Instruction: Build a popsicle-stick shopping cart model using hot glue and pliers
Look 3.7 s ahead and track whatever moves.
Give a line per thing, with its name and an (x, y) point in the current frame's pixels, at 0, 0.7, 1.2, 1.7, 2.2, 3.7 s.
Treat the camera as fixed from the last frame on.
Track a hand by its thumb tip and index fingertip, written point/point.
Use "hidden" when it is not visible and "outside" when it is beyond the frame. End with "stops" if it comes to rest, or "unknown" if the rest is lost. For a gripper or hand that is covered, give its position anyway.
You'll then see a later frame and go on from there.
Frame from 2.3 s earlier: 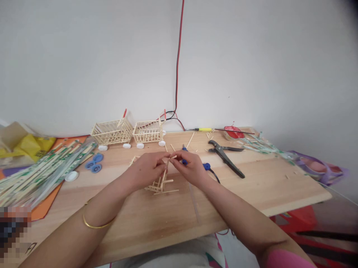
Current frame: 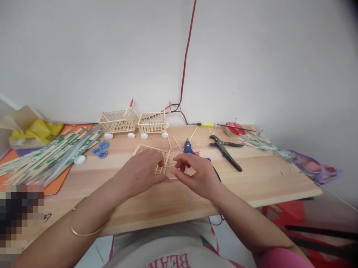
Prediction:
partly built wooden stick cart basket: (151, 159) (147, 159) (145, 158) (143, 157) (145, 158) (147, 160)
short wooden stick: (171, 165) (167, 167) (166, 166) (167, 165) (166, 167) (172, 147)
left hand: (165, 175)/(161, 170) (165, 171)/(162, 174) (164, 170)/(161, 173) (163, 169)/(159, 170) (166, 169)/(161, 170) (163, 152)/(168, 152)
right hand: (175, 171)/(174, 162) (175, 168)/(171, 170) (177, 168)/(171, 170) (173, 170)/(170, 167) (168, 171)/(170, 171) (175, 148)/(176, 146)

